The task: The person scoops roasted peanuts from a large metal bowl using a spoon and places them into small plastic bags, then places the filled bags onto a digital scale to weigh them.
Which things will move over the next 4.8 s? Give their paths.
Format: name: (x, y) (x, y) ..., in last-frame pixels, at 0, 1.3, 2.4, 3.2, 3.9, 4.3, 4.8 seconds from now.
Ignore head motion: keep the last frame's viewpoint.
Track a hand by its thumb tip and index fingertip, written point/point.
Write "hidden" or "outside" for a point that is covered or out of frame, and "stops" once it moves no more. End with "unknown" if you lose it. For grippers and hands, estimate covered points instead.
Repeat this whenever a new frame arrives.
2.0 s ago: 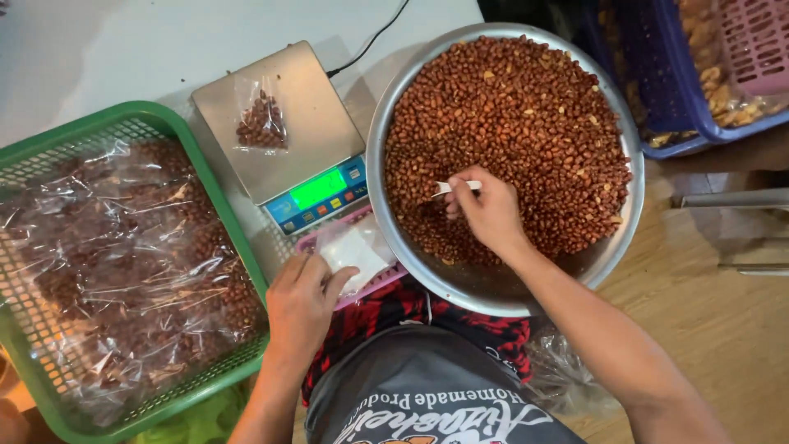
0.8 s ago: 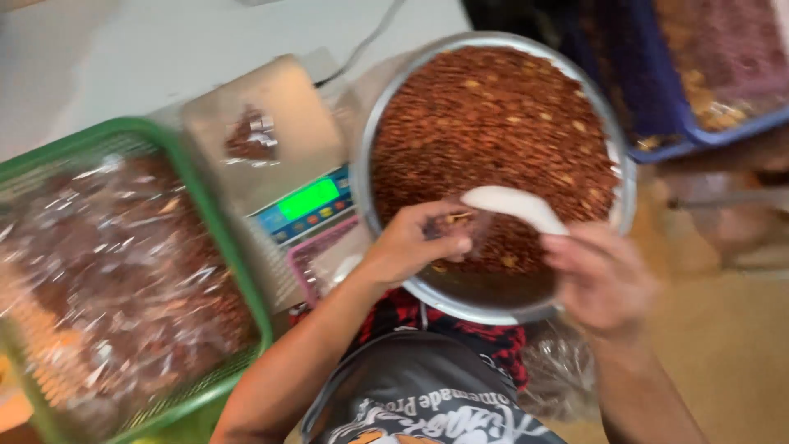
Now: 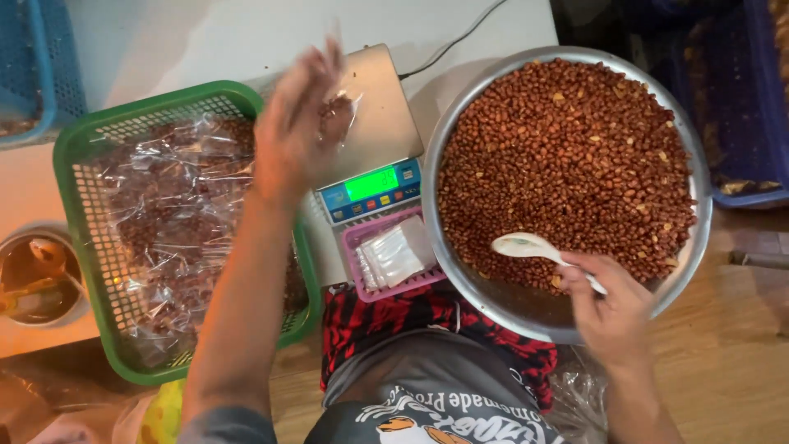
white plastic spoon: (546, 250) hidden hidden (530, 265) hidden hidden hidden
small clear plastic peanut bag: (330, 111) (511, 272) (499, 286) (333, 119) stops
small clear plastic peanut bag: (328, 72) (342, 110) (342, 110) (335, 81) (519, 254) (514, 261) (512, 274)
left hand: (348, 94)/(322, 60) (517, 261)/(527, 245) (518, 243)/(528, 246) (350, 103)/(319, 83) (523, 260)/(530, 237) (523, 263)/(526, 245) (519, 237)/(528, 242)
right hand: (570, 273)/(566, 256) (543, 285)/(524, 260) (531, 281)/(522, 258) (550, 274)/(546, 251) (542, 282)/(521, 257) (536, 281)/(517, 261) (526, 280)/(525, 241)

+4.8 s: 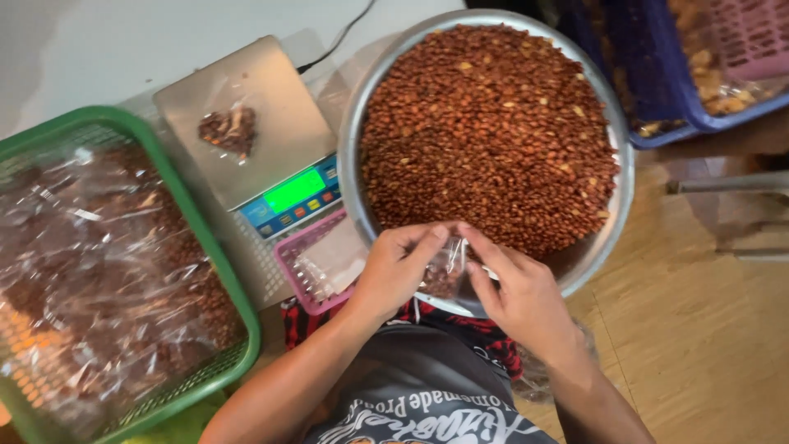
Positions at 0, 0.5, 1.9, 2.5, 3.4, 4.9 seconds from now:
white plastic spoon: hidden (461, 250) (417, 190) (514, 224) (504, 224) (434, 204)
small clear plastic peanut bag: (444, 265) outside hidden hidden hidden hidden
small clear plastic peanut bag: hidden hidden (313, 249) (413, 228) (222, 94) (231, 131)
left hand: (448, 224)/(459, 226) outside (313, 270)/(293, 264) (398, 219)/(392, 211) (244, 82)/(248, 108) (337, 268)/(322, 275)
right hand: (463, 265)/(454, 227) (482, 243)/(478, 210) (432, 183)/(426, 184) (552, 218)/(539, 215) (537, 243)/(530, 231) (442, 189)/(447, 190)

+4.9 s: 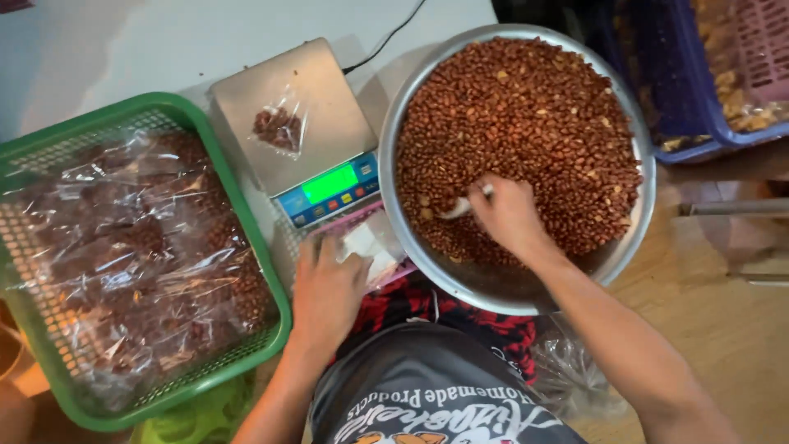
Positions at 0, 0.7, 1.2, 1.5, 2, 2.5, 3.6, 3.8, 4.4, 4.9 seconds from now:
white plastic spoon: (462, 205) (534, 209) (517, 209) (578, 195) (472, 207) (464, 195) (501, 179) (544, 170) (500, 203) (460, 221)
small clear plastic peanut bag: (279, 125) (279, 125) (279, 125) (279, 125) (248, 71) (334, 194) (457, 210) (417, 215) (99, 218) hidden
small clear plastic peanut bag: hidden (439, 217) (485, 217) (411, 183) (280, 134) stops
left hand: (370, 259)/(355, 264) (430, 208)/(425, 205) (492, 246)/(493, 198) (399, 178)/(414, 183) (264, 88)/(251, 56) (357, 211)/(273, 123) (466, 237)/(458, 167) (419, 213)/(425, 203) (150, 240)/(80, 218) (369, 261)/(358, 260)
right hand: (472, 191)/(476, 192) (570, 205)/(555, 204) (538, 237)/(529, 230) (618, 227)/(607, 214) (485, 205)/(487, 207) (477, 194)/(478, 199) (525, 206)/(509, 208) (583, 202)/(576, 191) (528, 212)/(525, 210) (469, 211)/(475, 212)

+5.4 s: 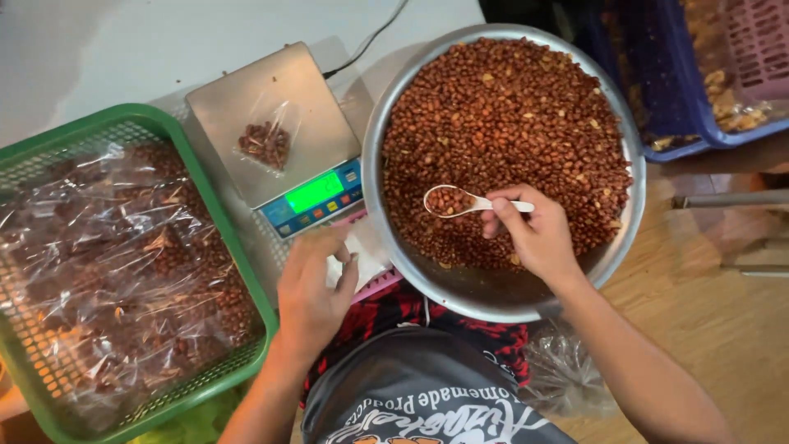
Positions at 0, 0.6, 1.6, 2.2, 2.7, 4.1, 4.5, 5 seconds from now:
white plastic spoon: (475, 203) (540, 224) (495, 233) hidden hidden (471, 262) (457, 242) (476, 240)
small clear plastic peanut bag: (265, 139) (265, 139) (265, 139) (436, 240) (439, 258) (268, 144) (259, 145) (259, 145)
small clear plastic peanut bag: (339, 253) (444, 234) (246, 104) (268, 139) (268, 139) (245, 107) outside hidden
left hand: (352, 248)/(349, 245) (439, 233)/(430, 220) (267, 106)/(255, 90) (459, 271)/(449, 201) (460, 264)/(461, 227) (263, 108)/(255, 91) outside/(44, 244) (183, 247)/(164, 234)
right hand: (497, 199)/(487, 198) (572, 220)/(560, 217) (519, 242)/(514, 235) (479, 273)/(461, 259) (484, 272)/(461, 262) (490, 264)/(483, 244) (479, 242)/(471, 235) (497, 243)/(492, 234)

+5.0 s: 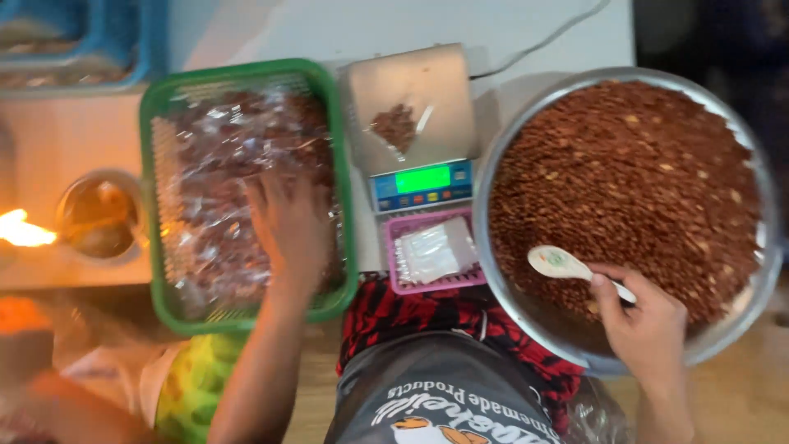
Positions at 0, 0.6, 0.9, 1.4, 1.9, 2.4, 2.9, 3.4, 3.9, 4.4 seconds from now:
white plastic spoon: (577, 269) (553, 246) (552, 213) (614, 255) (615, 261) (631, 273) (695, 261) (625, 272) (599, 263) (601, 259)
small clear plastic peanut bag: (398, 126) (398, 126) (398, 126) (398, 126) (398, 126) (398, 126) (398, 126) (398, 126) (187, 137) hidden
small clear plastic peanut bag: hidden hidden (429, 224) (479, 227) (492, 240) (559, 257) (555, 240) (397, 91) (389, 118) (389, 118)
left hand: (314, 189)/(306, 173) (439, 259)/(424, 260) (429, 261)/(425, 228) (481, 236)/(493, 229) (474, 222)/(480, 220) (560, 254)/(559, 235) (565, 266)/(571, 239) (413, 90)/(405, 99) (172, 161)/(191, 154) (163, 243)/(155, 206)
right hand: (600, 278)/(595, 268) (557, 232)/(559, 240) (562, 209)/(556, 211) (647, 259)/(633, 255) (652, 263)/(635, 259) (665, 277)/(654, 276) (720, 311)/(721, 302) (649, 301)/(649, 290) (627, 279)/(621, 275) (630, 271)/(626, 268)

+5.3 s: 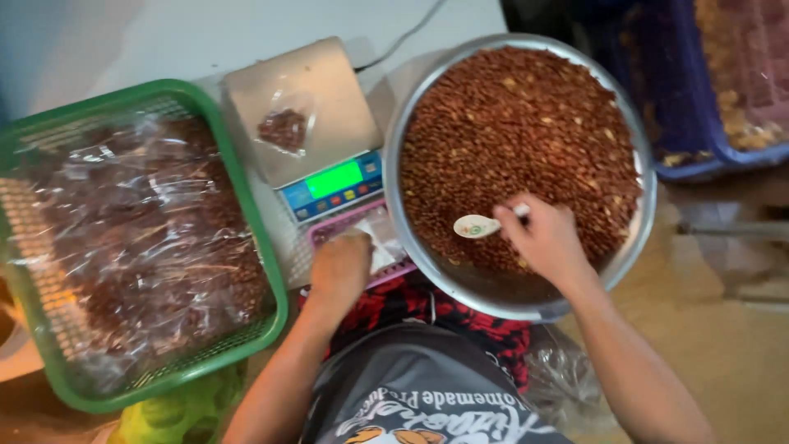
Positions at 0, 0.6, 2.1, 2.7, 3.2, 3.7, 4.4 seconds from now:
white plastic spoon: (488, 224) (476, 195) (584, 209) (505, 231) (466, 201) (521, 203) (566, 211)
small clear plastic peanut bag: (285, 125) (285, 125) (285, 125) (268, 86) (318, 196) (434, 212) (351, 139)
small clear plastic peanut bag: hidden (348, 239) (490, 223) (291, 126) stops
left hand: (368, 253)/(362, 252) (363, 260)/(350, 268) (499, 234)/(506, 212) (289, 89)/(282, 66) (336, 208)/(259, 130) (441, 246)/(433, 169) (354, 131)/(363, 146)
right hand: (499, 210)/(502, 213) (501, 187)/(491, 189) (615, 248)/(617, 251) (527, 230)/(525, 227) (477, 198)/(479, 203) (550, 198)/(541, 203) (596, 235)/(592, 232)

